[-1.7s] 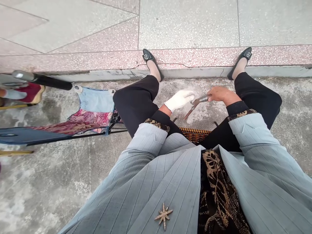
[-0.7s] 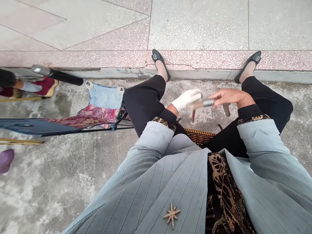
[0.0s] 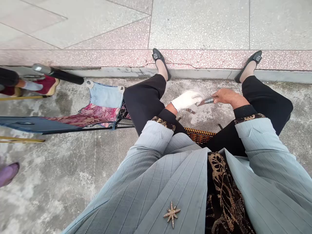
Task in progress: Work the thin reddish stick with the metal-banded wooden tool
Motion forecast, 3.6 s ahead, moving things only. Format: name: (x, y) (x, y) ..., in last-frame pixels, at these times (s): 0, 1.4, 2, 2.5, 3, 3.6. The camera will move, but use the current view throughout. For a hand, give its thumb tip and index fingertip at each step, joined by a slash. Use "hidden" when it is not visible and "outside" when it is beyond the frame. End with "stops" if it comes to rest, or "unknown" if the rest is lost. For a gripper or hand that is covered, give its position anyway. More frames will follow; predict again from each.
metal-banded wooden tool: (212, 100) (226, 73) (213, 104) (220, 81) (211, 106) (213, 92)
thin reddish stick: (189, 110) (193, 110) (191, 116) (188, 99) (194, 118) hidden
left hand: (201, 99)/(198, 103) (204, 101)/(202, 105) (197, 92)/(197, 97) (203, 103)/(200, 106) (197, 93)/(197, 98) (204, 105)/(201, 109)
right hand: (215, 102)/(213, 102) (220, 73)/(222, 78) (213, 107)/(211, 104) (213, 80)/(216, 83) (209, 104)/(209, 103) (214, 95)/(214, 93)

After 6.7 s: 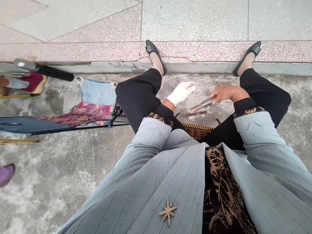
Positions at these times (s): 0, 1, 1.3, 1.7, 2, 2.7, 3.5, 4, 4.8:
metal-banded wooden tool: (210, 101) (210, 99) (221, 70) (212, 92) (213, 80) (212, 99) (211, 97) (223, 70) (222, 68)
thin reddish stick: (196, 114) (189, 107) (194, 105) (195, 105) (191, 106) (192, 104) (191, 107) hidden hidden
left hand: (196, 87)/(194, 93) (194, 88)/(193, 92) (201, 95)/(198, 100) (202, 99)/(199, 103) (196, 87)/(196, 92) (197, 89)/(196, 94) (203, 97)/(199, 99) (206, 104)/(202, 105) (202, 96)/(201, 99)
right hand: (209, 106)/(205, 103) (211, 102)/(208, 101) (214, 69)/(216, 74) (214, 95)/(213, 94) (212, 88)/(209, 86) (214, 102)/(212, 100) (213, 100)/(213, 99) (217, 70)/(221, 73) (217, 67)/(220, 72)

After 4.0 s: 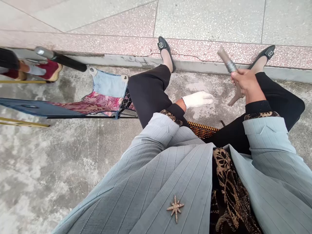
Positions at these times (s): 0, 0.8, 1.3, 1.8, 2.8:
metal-banded wooden tool: (234, 72) (233, 70) (223, 91) (222, 89) (219, 101)
left hand: (213, 104)/(208, 105) (210, 96)/(208, 99) (210, 91)/(208, 95) (212, 98)/(207, 101) (210, 97)/(207, 100)
right hand: (228, 72)/(231, 75) (228, 69)/(230, 74) (222, 98)/(217, 97) (222, 92)/(222, 91) (221, 102)/(220, 100)

